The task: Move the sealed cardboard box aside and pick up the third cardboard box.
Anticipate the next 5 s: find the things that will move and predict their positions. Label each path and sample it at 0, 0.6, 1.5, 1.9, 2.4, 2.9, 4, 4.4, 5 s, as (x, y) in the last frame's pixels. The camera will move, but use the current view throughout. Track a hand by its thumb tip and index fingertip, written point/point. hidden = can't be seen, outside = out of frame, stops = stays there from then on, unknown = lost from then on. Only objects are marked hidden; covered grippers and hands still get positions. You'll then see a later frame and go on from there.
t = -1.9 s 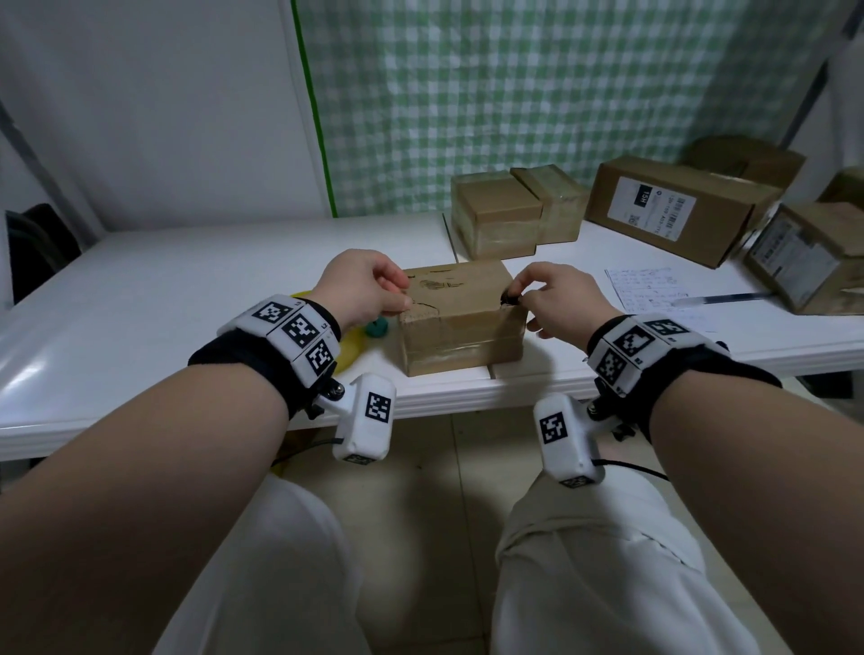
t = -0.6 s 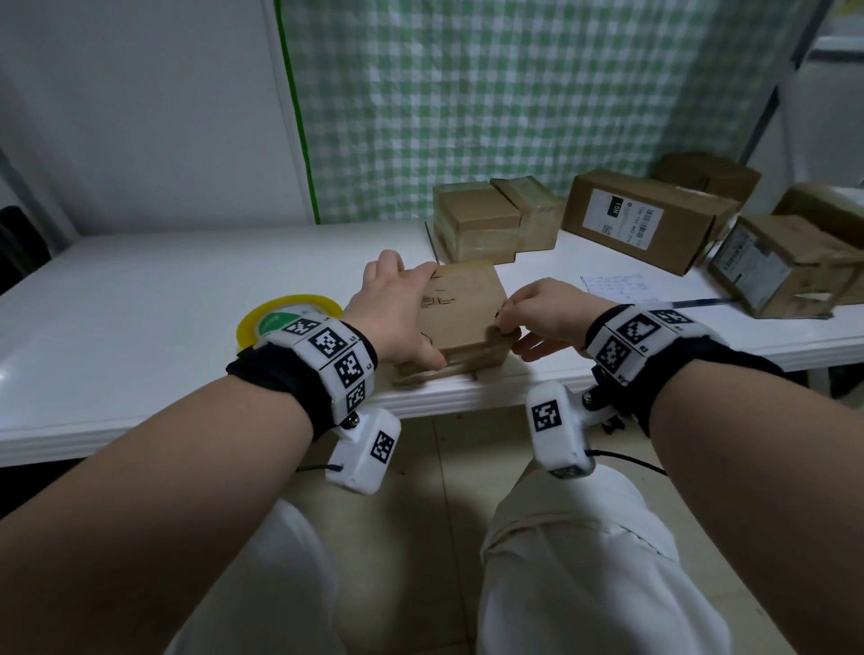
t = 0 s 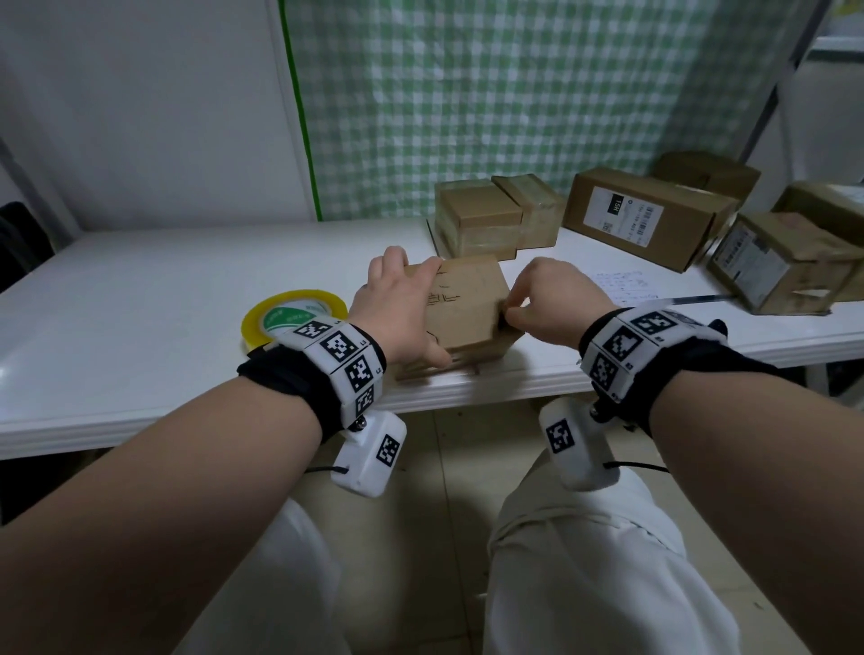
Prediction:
small brown cardboard box: (463, 315) (462, 312) (464, 311) (464, 311) (461, 312) (456, 312) (452, 318) (444, 319) (444, 319)
left hand: (453, 360)/(435, 262) (448, 356)/(433, 263) (449, 356)/(434, 261) (448, 353)/(434, 262) (448, 350)/(433, 262) (449, 347)/(431, 264) (441, 337)/(430, 266) (418, 272)/(397, 245) (321, 305)/(293, 309)
right hand: (511, 305)/(513, 316) (512, 314)/(511, 308) (505, 273)/(515, 286) (500, 308)/(516, 308) (499, 296)/(514, 302) (487, 295)/(508, 303) (489, 267)/(496, 305) (497, 236)/(508, 273) (409, 245)/(419, 273)

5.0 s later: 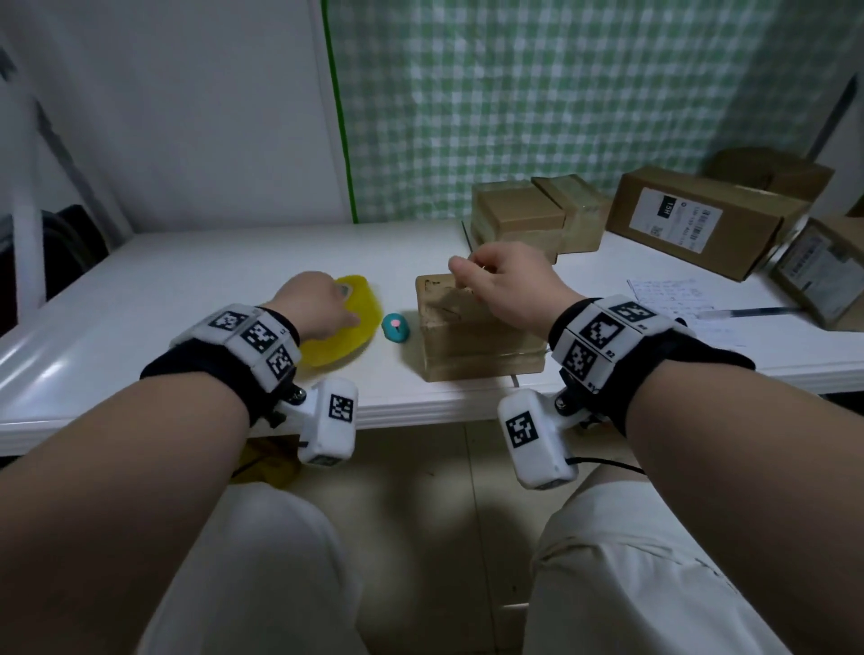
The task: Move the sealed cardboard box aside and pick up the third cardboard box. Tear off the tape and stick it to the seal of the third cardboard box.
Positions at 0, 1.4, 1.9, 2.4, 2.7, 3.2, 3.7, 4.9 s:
yellow roll of packing tape: (337, 321) (495, 238) (515, 212) (556, 209) (539, 207) (513, 250) (494, 263) (480, 273)
left hand: (358, 312)/(330, 315) (440, 227)/(434, 230) (430, 222)/(441, 222) (405, 176)/(411, 172) (384, 206)/(389, 210) (383, 276)/(381, 288) (388, 299)/(384, 316) (413, 336)/(419, 339)
right hand: (451, 253)/(459, 282) (503, 258)/(501, 189) (515, 206)/(486, 129) (540, 188)/(479, 158) (558, 172)/(511, 126) (514, 206)/(462, 186) (497, 225)/(441, 212) (478, 228)/(433, 220)

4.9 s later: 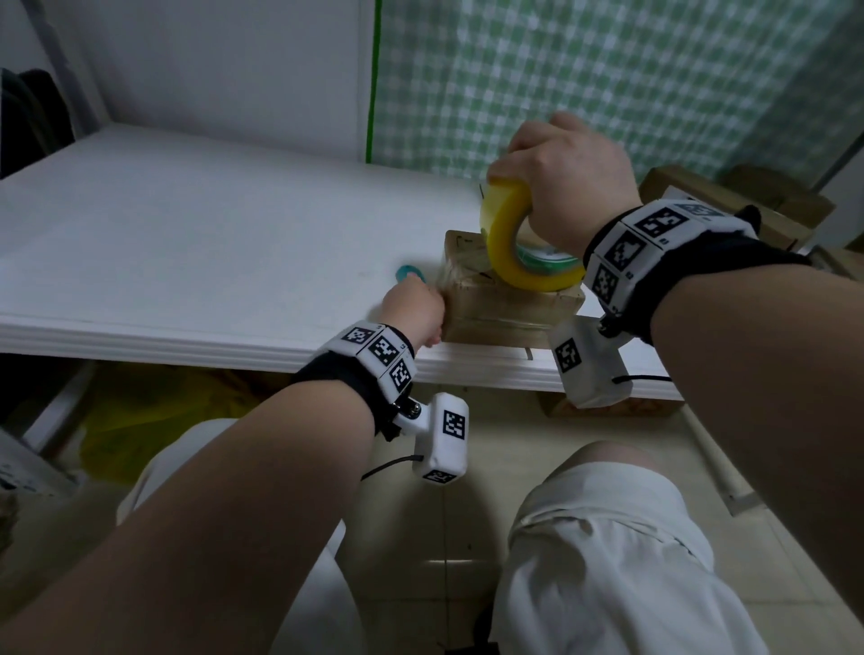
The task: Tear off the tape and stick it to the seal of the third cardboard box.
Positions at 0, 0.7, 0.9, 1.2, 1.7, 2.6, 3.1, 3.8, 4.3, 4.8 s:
small brown cardboard box: (499, 300) (504, 302) (508, 301) (506, 303) (500, 295) (502, 293) (502, 293) (504, 290) (508, 288) (497, 277)
yellow roll of packing tape: (535, 235) (535, 234) (539, 233) (545, 220) (614, 234) (629, 272) (615, 299) (614, 307) stops
left hand: (434, 291)/(438, 296) (497, 302)/(461, 279) (511, 307)/(490, 230) (500, 308)/(505, 255) (483, 309)/(501, 250) (484, 312)/(505, 246) (482, 312)/(502, 247) (493, 321)/(483, 227) (541, 329)/(508, 227) (591, 344)/(571, 244)
right hand: (535, 188)/(488, 169) (540, 186)/(497, 168) (549, 186)/(508, 161) (561, 180)/(549, 126) (646, 198)/(610, 147) (656, 250)/(620, 205) (646, 274)/(613, 236) (653, 277)/(616, 247) (649, 273)/(615, 246) (641, 270)/(614, 247)

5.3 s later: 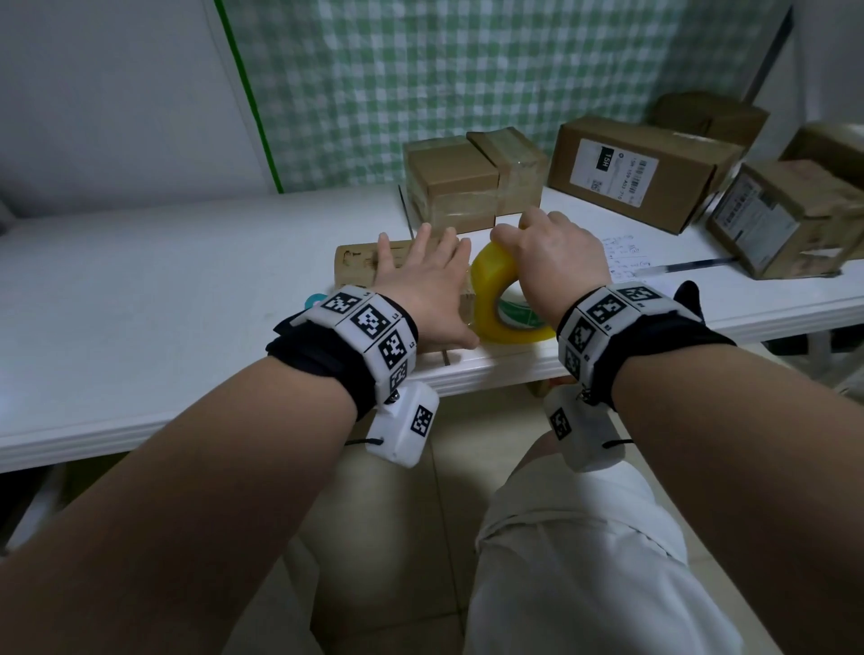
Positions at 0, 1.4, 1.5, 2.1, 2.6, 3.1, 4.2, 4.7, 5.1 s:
small brown cardboard box: (402, 286) (405, 297) (405, 298) (403, 291) (402, 290) (398, 288) (406, 288) (379, 289) (366, 276)
yellow roll of packing tape: (518, 292) (509, 295) (508, 295) (509, 295) (510, 294) (528, 280) (396, 174) (417, 200) (443, 270)
left hand: (483, 339)/(467, 237) (390, 349)/(350, 254) (398, 353)/(363, 258) (455, 359)/(458, 264) (462, 357)/(466, 262) (457, 362)/(459, 259) (420, 300)/(356, 210) (387, 285)/(336, 216) (373, 276)/(335, 208)
right hand: (535, 249)/(505, 230) (531, 262)/(501, 243) (530, 263)/(500, 243) (528, 260)/(502, 241) (531, 268)/(500, 237) (537, 247)/(560, 216) (340, 27)/(394, 124) (371, 54)/(415, 139) (406, 158)/(435, 203)

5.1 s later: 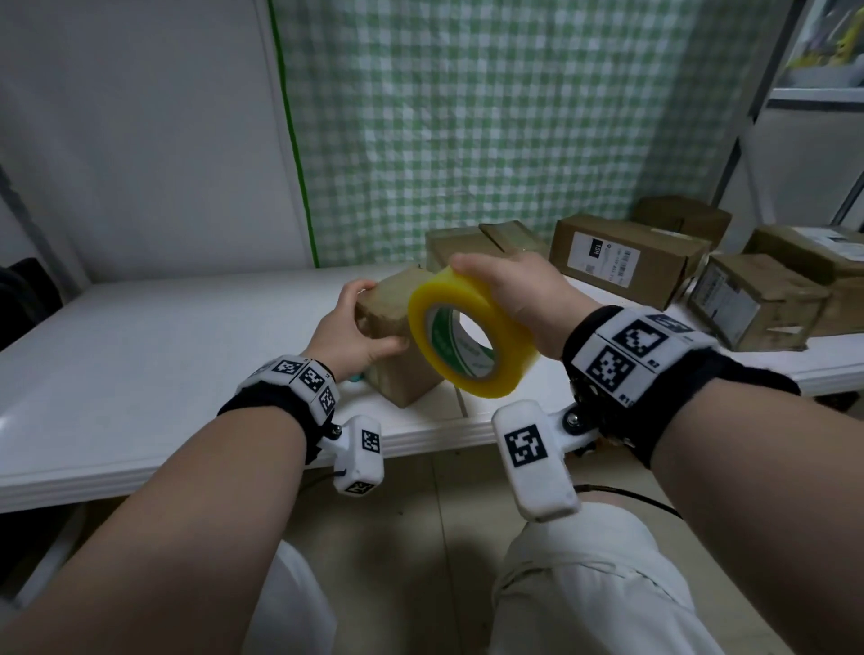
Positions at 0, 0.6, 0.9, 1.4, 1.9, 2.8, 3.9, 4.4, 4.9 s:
small brown cardboard box: (401, 338) (406, 334) (404, 332) (430, 367) (429, 363) (416, 360) (418, 351) (416, 353) (431, 350)
yellow roll of packing tape: (468, 334) (478, 359) (475, 356) (416, 289) (406, 284) (474, 354) (486, 379) (485, 376) (497, 405)
left hand: (408, 338)/(379, 284) (410, 338)/(380, 283) (408, 331)/(377, 282) (388, 322)/(373, 289) (425, 376)/(398, 314) (431, 381)/(401, 334) (428, 381)/(392, 347) (422, 376)/(424, 314) (427, 373)/(422, 310)
right hand: (446, 253)/(462, 283) (455, 289)/(476, 314) (449, 287)/(471, 312) (411, 233)/(428, 255) (412, 229)/(422, 260) (445, 275)/(459, 299) (452, 309)/(470, 329) (452, 310)/(467, 330) (466, 339)/(481, 356)

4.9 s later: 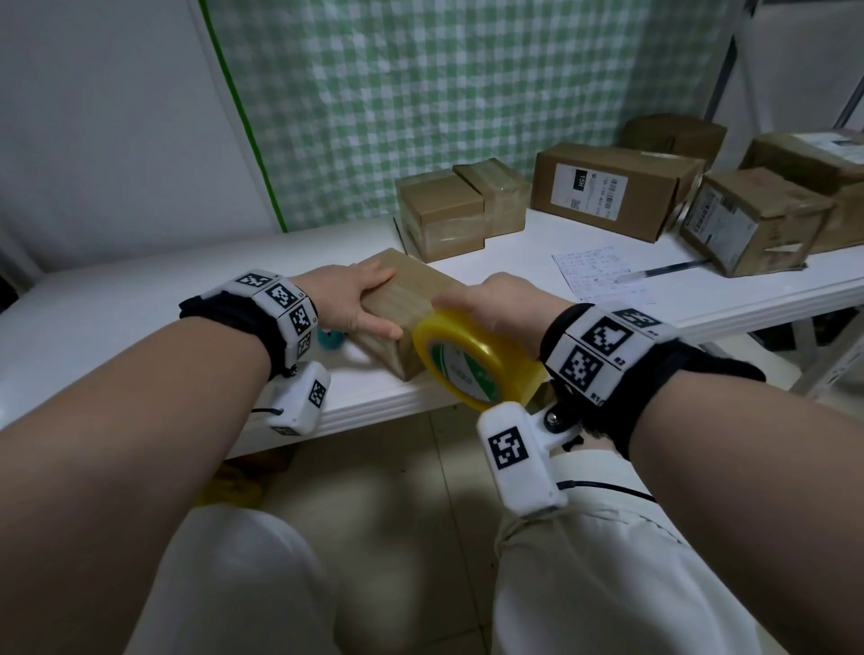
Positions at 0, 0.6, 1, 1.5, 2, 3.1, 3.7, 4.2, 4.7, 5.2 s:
small brown cardboard box: (405, 308) (398, 304) (389, 298) (405, 314) (389, 300) (379, 288) (391, 323) (398, 309) (407, 314) (423, 318)
yellow roll of packing tape: (477, 361) (470, 367) (466, 346) (407, 206) (359, 198) (449, 313) (399, 249) (370, 225) (376, 218) (404, 217)
left hand: (401, 334)/(392, 266) (405, 330)/(421, 284) (420, 369)/(429, 287) (391, 281)/(394, 264) (394, 293)/(348, 236) (391, 296)/(359, 239) (357, 259)/(352, 261) (383, 312)/(335, 243) (383, 261)/(360, 244) (398, 201)/(416, 220)
right hand: (436, 293)/(456, 309) (434, 306)/(445, 316) (434, 282)/(442, 297) (387, 134)/(399, 156) (319, 106)/(361, 161) (416, 235)/(435, 268) (367, 191)/(393, 204) (335, 154)/(369, 192) (354, 182)/(367, 200) (415, 318)/(428, 243)

